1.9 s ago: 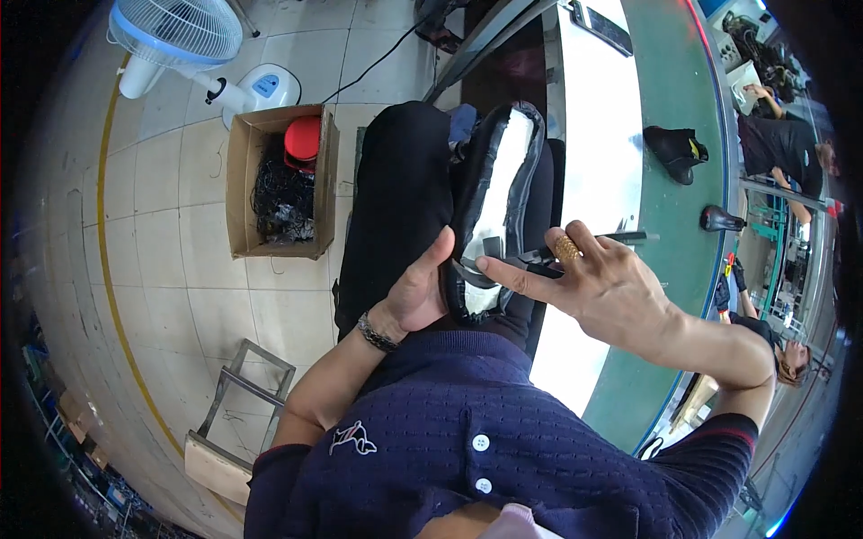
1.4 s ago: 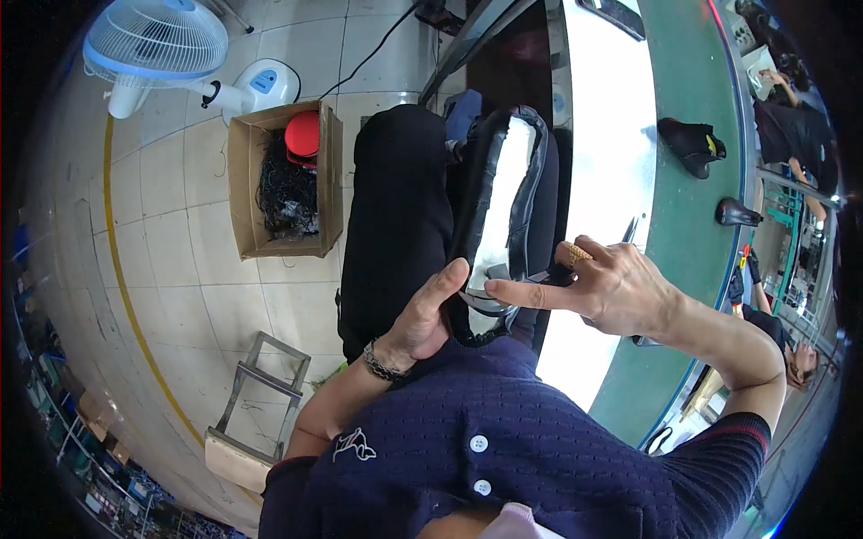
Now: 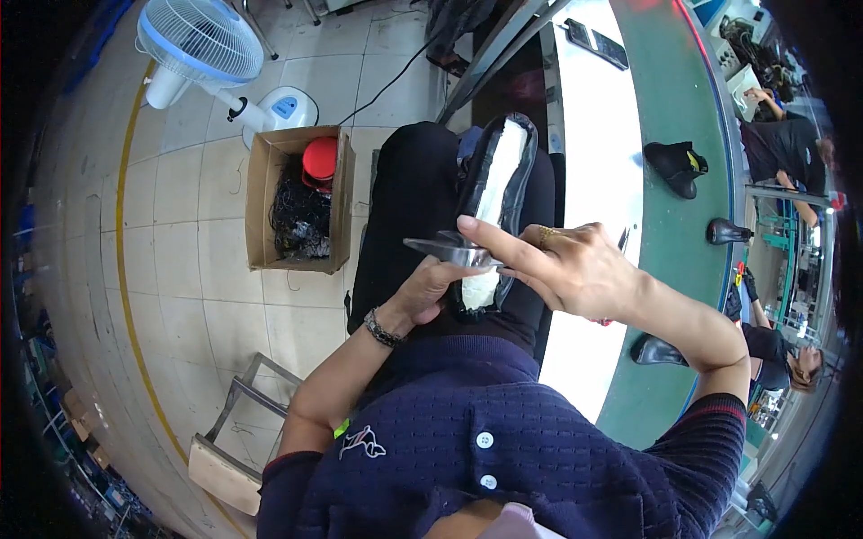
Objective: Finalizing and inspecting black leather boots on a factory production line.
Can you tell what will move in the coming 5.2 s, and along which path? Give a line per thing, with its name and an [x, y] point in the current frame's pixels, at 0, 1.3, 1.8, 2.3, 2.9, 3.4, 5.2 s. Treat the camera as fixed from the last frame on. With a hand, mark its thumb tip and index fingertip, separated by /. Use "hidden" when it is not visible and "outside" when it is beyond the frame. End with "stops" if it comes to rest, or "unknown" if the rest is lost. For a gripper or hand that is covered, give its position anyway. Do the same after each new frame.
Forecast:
green-handled lasting pliers: [483, 255] [567, 216] [589, 233] [629, 252] stops
black leather ankle boot: [491, 209] [512, 212] [560, 215] [562, 260] [647, 243] [682, 291] [685, 288]
black leather ankle boot: [674, 167] [674, 167] [674, 167] [674, 167] [674, 167] [674, 167] [674, 188]
left hand: [481, 268]/[490, 251] [483, 213]/[484, 201] [499, 295]/[479, 164] [497, 310]/[499, 192] [594, 314]/[676, 242] unknown
right hand: [522, 262]/[466, 221] [559, 262]/[556, 211] [582, 260]/[589, 227] [550, 260]/[537, 241] [551, 271]/[518, 261] [663, 308]/[662, 308] [666, 162]/[678, 164]

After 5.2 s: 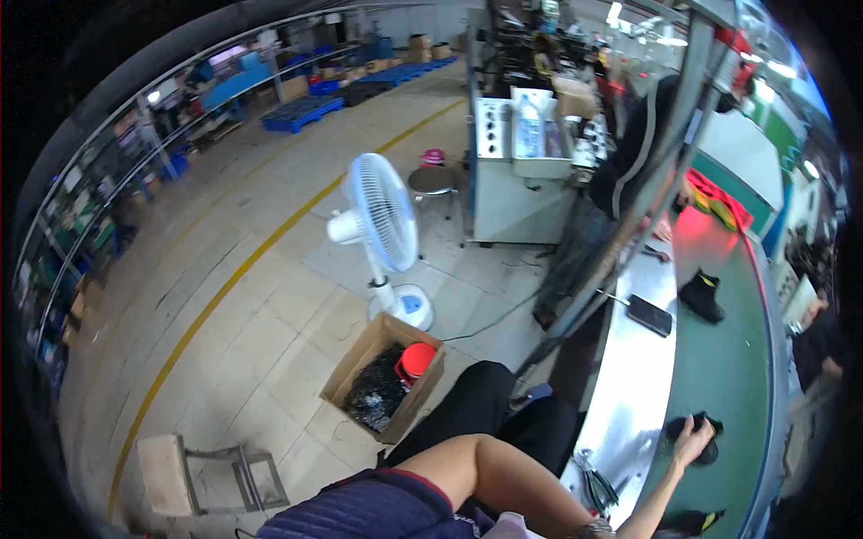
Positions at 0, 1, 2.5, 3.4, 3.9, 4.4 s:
green-handled lasting pliers: [593, 481] [593, 481] [593, 467] [560, 449] [557, 434] [545, 439]
black leather ankle boot: [693, 439] [606, 463] [484, 397] [512, 424] stops
right hand: [691, 416]/[703, 416] [660, 432]/[659, 443] [570, 467]/[596, 445] [560, 452]/[564, 427] [545, 424]/[554, 406] [538, 442]/[553, 415]

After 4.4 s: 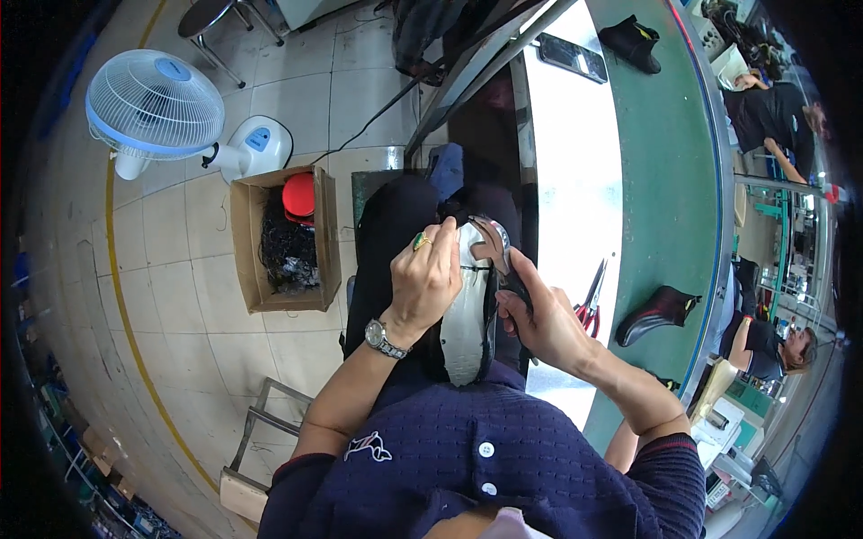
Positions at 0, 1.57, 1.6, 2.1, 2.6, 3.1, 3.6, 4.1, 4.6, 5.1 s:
green-handled lasting pliers: [504, 269] [502, 237] [508, 225] [535, 208] [507, 199] [570, 204] [498, 238] [496, 221] [553, 289] [524, 336]
black leather ankle boot: [467, 302] [463, 302] [461, 302] [469, 299] [466, 298] [465, 298] [466, 299] [463, 294] [483, 273] [480, 326]
left hand: [449, 238]/[451, 220] [445, 239]/[453, 219] [443, 239]/[451, 219] [449, 238]/[453, 218] [446, 239]/[458, 213] [448, 237]/[452, 221] [446, 236]/[449, 224] [452, 282]/[422, 233] [479, 354]/[455, 251] [487, 346]/[474, 254]
right hand: [504, 299]/[507, 251] [519, 270]/[515, 197] [522, 265]/[526, 187] [505, 266]/[521, 197] [489, 236]/[511, 209] [541, 254]/[561, 188] [512, 274]/[511, 209] [511, 259]/[504, 193] [568, 282]/[545, 252] [507, 352]/[511, 320]

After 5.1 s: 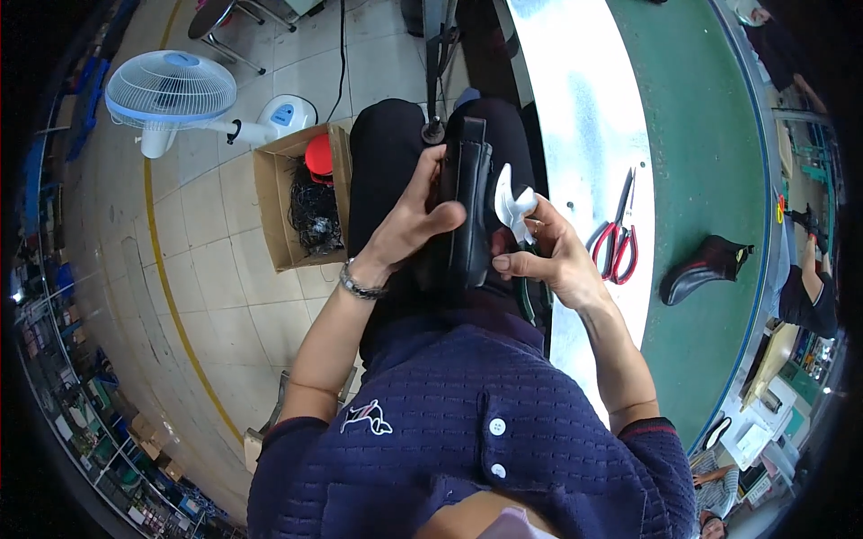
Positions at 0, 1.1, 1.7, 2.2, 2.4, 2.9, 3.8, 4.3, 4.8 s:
green-handled lasting pliers: [519, 229] [519, 307] [525, 300] [526, 247] [580, 205] [578, 135] stops
black leather ankle boot: [458, 216] [464, 244] [472, 236] [424, 191] [365, 180] [381, 187] [445, 195] [453, 196] [453, 191]
red-handled scissors: [616, 237] [616, 237] [616, 237] [616, 237] [616, 237] [621, 216] [558, 237] [479, 226] [602, 231]
left hand: [453, 226]/[452, 142] [435, 322]/[442, 172] [470, 298]/[451, 197] [434, 280]/[396, 159] [348, 253]/[343, 163] [375, 133]/[402, 143] [421, 169]/[415, 153] [421, 170]/[414, 152] [438, 138]/[433, 125]
right hand: [502, 255]/[506, 215] [506, 305]/[514, 336] [509, 295]/[527, 336] [511, 263]/[517, 274] [566, 212]/[571, 188] [597, 214]/[611, 193] [590, 287]/[535, 268] [503, 230]/[494, 288] [583, 242]/[588, 256]

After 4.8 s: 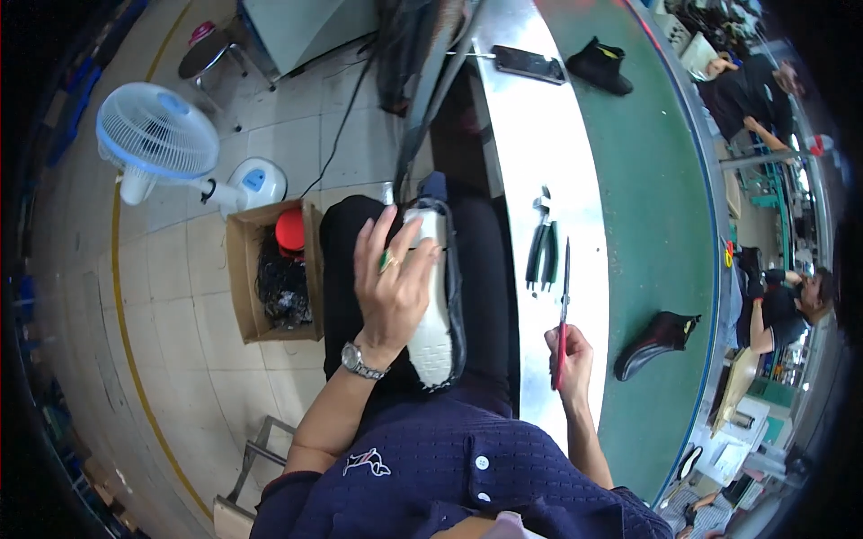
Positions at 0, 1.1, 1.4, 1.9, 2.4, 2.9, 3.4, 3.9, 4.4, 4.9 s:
green-handled lasting pliers: [543, 237] [530, 260] [538, 177] [442, 212] [493, 166] [561, 247] [543, 215] [539, 210] [539, 206] [545, 186]
black leather ankle boot: [433, 294] [438, 289] [437, 289] [433, 288] [470, 271] [488, 205] [477, 194] [487, 205] [483, 204] [480, 201]
left hand: [428, 254]/[425, 243] [345, 255]/[321, 224] [417, 224]/[402, 203] [404, 223]/[400, 206] [508, 266]/[511, 247] [519, 182]/[511, 173] [503, 159]/[491, 149] [500, 230]/[498, 166] [504, 230]/[506, 179] [504, 222]/[505, 178]
right hand: [545, 334]/[549, 343] [524, 264]/[529, 233] [504, 221]/[530, 155] [470, 235]/[451, 174] [499, 201]/[504, 130] [565, 260]/[562, 229] [545, 230]/[539, 185] [536, 230]/[538, 182] [555, 237]/[549, 191] [549, 203]/[545, 159]

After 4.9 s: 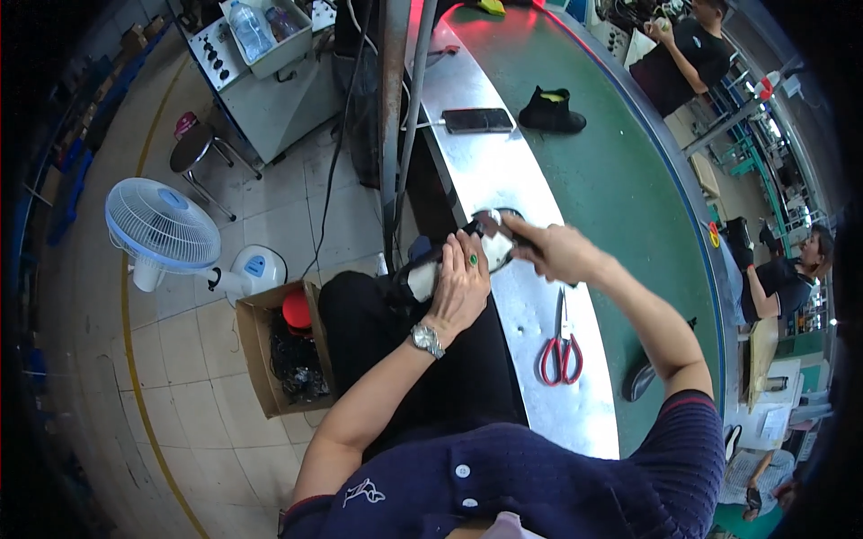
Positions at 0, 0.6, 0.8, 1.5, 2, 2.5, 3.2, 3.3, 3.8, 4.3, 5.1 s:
green-handled lasting pliers: [510, 233] [536, 237] [543, 219] [510, 236] [508, 274] [502, 231] [478, 253] [475, 249] [459, 253] [478, 245] [428, 354]
black leather ankle boot: [458, 259] [471, 260] [478, 261] [467, 256] [467, 259] [470, 260] [471, 261] [465, 260] [469, 261] [463, 269] [423, 343]
left hand: [481, 273]/[472, 234] [489, 262]/[479, 232] [493, 266]/[487, 237] [484, 268]/[470, 235] [461, 266]/[448, 228] [453, 280]/[452, 246] [456, 283]/[456, 257] [454, 284]/[452, 257] [432, 300]/[428, 254] [425, 303]/[433, 260] [385, 354]/[384, 360]
right hand: [515, 248]/[504, 210] [530, 245]/[526, 213] [532, 237]/[532, 200] [516, 253]/[509, 212] [501, 285]/[487, 262] [504, 271]/[487, 223] [494, 279]/[485, 225] [491, 281]/[476, 226] [475, 278]/[475, 219] [489, 265]/[481, 219] [446, 377]/[425, 338]

